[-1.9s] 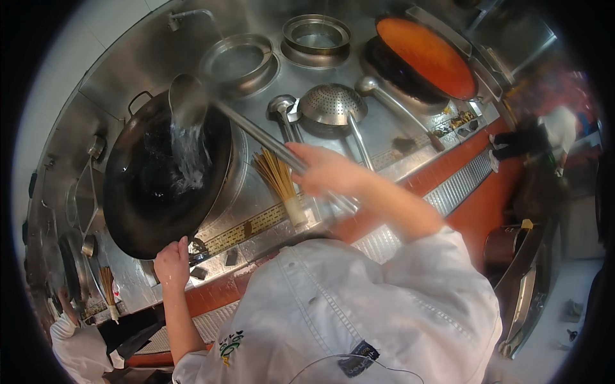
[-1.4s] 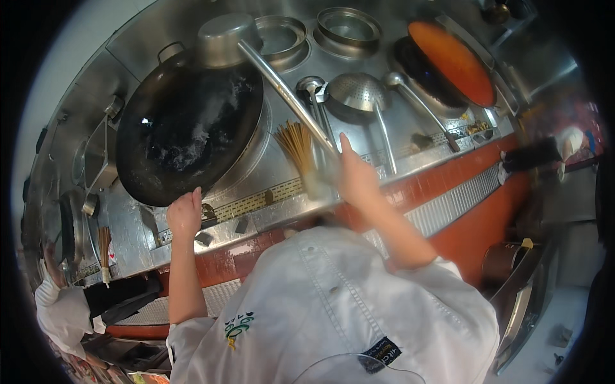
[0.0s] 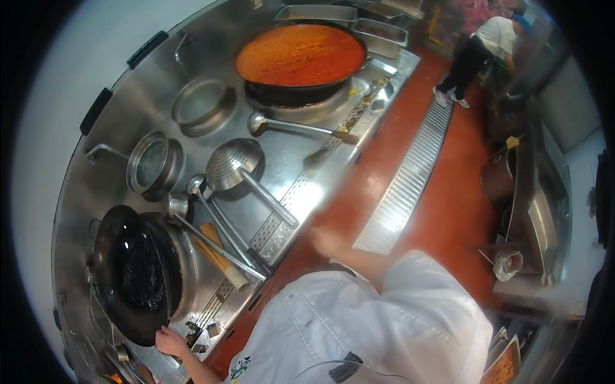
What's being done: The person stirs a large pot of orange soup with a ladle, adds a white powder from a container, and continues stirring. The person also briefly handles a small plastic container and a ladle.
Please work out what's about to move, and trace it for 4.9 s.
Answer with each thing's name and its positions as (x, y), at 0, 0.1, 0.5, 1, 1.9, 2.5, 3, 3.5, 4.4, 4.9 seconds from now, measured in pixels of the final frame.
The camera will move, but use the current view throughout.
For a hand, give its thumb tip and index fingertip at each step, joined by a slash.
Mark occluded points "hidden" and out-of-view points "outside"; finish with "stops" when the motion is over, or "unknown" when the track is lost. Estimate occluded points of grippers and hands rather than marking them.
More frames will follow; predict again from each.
perforated steel strainer: (243, 173) (243, 173) (243, 173) (241, 171) (128, 279) (155, 293) (142, 290) stops
ladle with wooden handle: (300, 129) (300, 129) (300, 129) (300, 129) (298, 130) (249, 145) (175, 279) (153, 293) stops
all-steel ladle: (217, 219) (217, 219) (217, 219) (217, 219) (217, 219) (217, 219) (217, 219) (231, 213) (243, 179) (272, 171)
left hand: (162, 327)/(162, 332) (165, 322)/(161, 326) (206, 279)/(195, 276) (288, 208)/(274, 212) (171, 304)/(168, 294) (161, 328)/(162, 312) (221, 293)/(223, 288) (262, 254)/(245, 255) (259, 262)/(245, 257) (248, 263)/(232, 259)
right hand: (314, 242)/(314, 233) (347, 240)/(348, 235) (402, 259)/(404, 258) (356, 207)/(356, 197) (341, 145)/(338, 132) (299, 172)/(293, 166) (192, 284)/(187, 285) (268, 244)/(270, 237) (271, 212)/(272, 205) (309, 200)/(308, 192)

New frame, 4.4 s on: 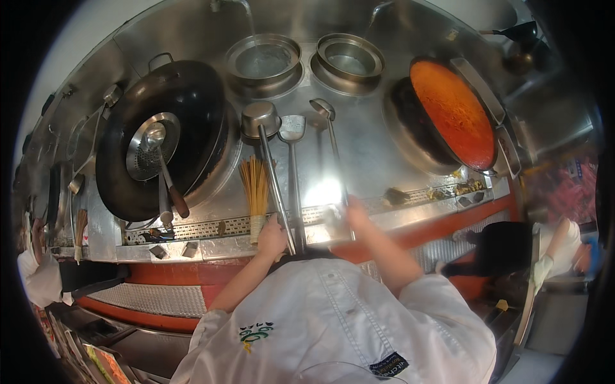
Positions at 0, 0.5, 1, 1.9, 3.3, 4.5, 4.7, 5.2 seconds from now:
ladle with wooden handle: (165, 173) (165, 173) (163, 165) (112, 146) hidden (356, 194) (360, 197) (401, 146)
all-steel ladle: (336, 156) (358, 170) (314, 132) (183, 169) (458, 156) hidden hidden hidden
left hand: (285, 230)/(276, 214) (285, 228)/(275, 213) (186, 193)/(180, 191) (150, 219)/(139, 199) (339, 219)/(334, 216) (366, 235)/(362, 237) (371, 235)/(367, 238) (421, 189)/(415, 187)
right hand: (337, 204)/(341, 199) (365, 219)/(368, 212) (331, 197)/(328, 180) (202, 189)/(205, 174) (469, 221)/(473, 201) (430, 222)/(431, 214) (420, 228)/(419, 220) (444, 227)/(433, 208)

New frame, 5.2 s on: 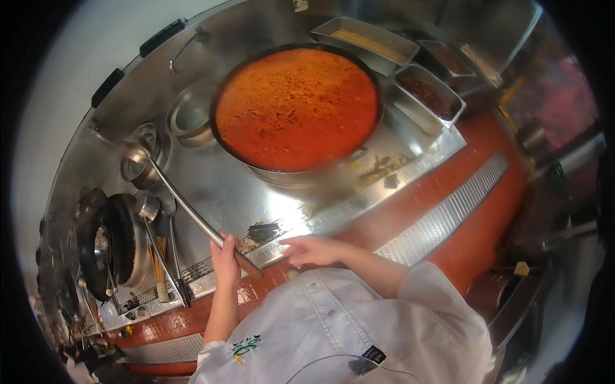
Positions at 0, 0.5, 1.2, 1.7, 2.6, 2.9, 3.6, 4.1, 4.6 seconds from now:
ladle with wooden handle: (187, 207) (310, 111) (408, 74) (447, 92) (372, 109) (343, 104) (312, 80) (352, 79) (371, 91)
left hand: (230, 236)/(225, 235) (323, 208)/(320, 181) (363, 156)/(348, 165) (365, 154)/(352, 163) (281, 245)/(278, 242) (282, 306)/(280, 307) (291, 300)/(290, 302) (290, 305)/(288, 307) (286, 298)/(285, 299)
right hand: (292, 262)/(280, 241) (349, 211)/(355, 182) (462, 137)/(458, 115) (530, 113)/(511, 86) (429, 102)/(410, 92) (394, 97)/(376, 91) (351, 77)/(335, 76) (394, 71)/(372, 73) (440, 87)/(420, 75)

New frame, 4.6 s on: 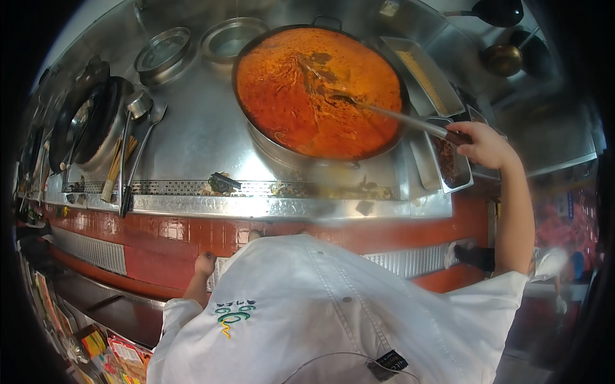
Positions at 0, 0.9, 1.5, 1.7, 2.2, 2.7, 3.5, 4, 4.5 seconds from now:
ladle with wooden handle: (399, 116) (300, 91) (201, 169) (209, 157) hidden hidden hidden hidden hidden
clear blue-rimmed container lid: hidden hidden hidden hidden (74, 342) (82, 352) (81, 348) (66, 336) (63, 337)
left hand: (213, 255)/(212, 257) (217, 302)/(216, 302) (146, 292)/(145, 290) (121, 291)/(121, 289) (110, 359)/(110, 359) (101, 359)/(101, 359) (103, 366)/(107, 368) (97, 346)/(98, 344) (108, 369)/(111, 369)
right hand: (463, 153)/(452, 132) (347, 172)/(344, 139) (232, 201)/(233, 180) (241, 189)/(242, 170) (185, 185)/(187, 176) (131, 218)/(134, 215) (78, 325)/(77, 321) (67, 312)/(66, 310) (67, 314)/(66, 310)

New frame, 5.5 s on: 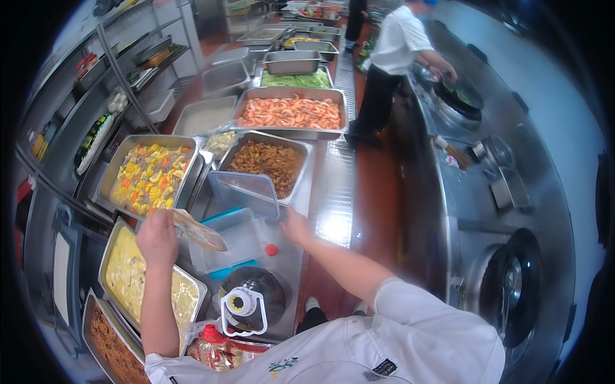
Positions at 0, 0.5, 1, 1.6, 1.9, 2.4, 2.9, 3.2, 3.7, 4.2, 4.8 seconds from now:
clear blue-rimmed container lid: (245, 195) (327, 276) hidden hidden hidden hidden hidden hidden hidden hidden hidden
white seasoning pouch: (197, 230) (341, 267) (474, 379) outside outside outside outside hidden hidden hidden hidden
left hand: (168, 216)/(168, 216) (275, 188)/(264, 193) (506, 352)/(500, 352) outside outside outside outside outside unknown
right hand: (281, 223)/(288, 213) (343, 265)/(353, 230) outside/(458, 372) outside outside outside outside unknown

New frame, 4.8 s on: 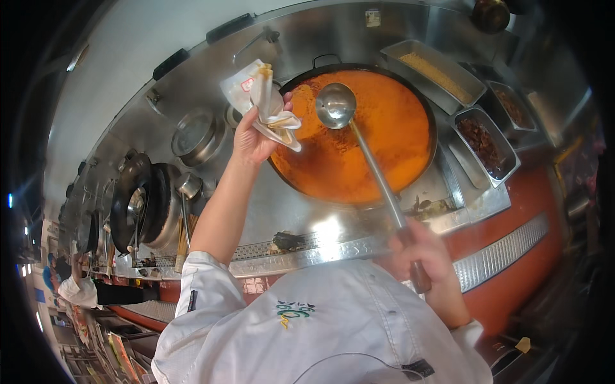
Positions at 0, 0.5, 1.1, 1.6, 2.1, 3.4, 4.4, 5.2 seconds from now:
ladle with wooden handle: (374, 169) (357, 177) (365, 187) (363, 178) (362, 179) (368, 140) (373, 151) (370, 139)
white seasoning pouch: (260, 101) (274, 106) (290, 101) (282, 97) (282, 100) (228, 120) (218, 241) (217, 258)
left hand: (258, 109)/(273, 89) (279, 105)/(274, 92) (289, 102)/(284, 97) (285, 96)/(279, 92) (284, 99)/(277, 99) (219, 116)/(218, 108) (200, 244)/(205, 236) (200, 257)/(201, 250)
right hand: (404, 255)/(391, 218) (391, 255)/(370, 222) (405, 248)/(371, 219) (412, 243)/(370, 214) (409, 245)/(369, 215) (387, 198)/(386, 185) (403, 160)/(385, 162) (399, 186)/(394, 164)

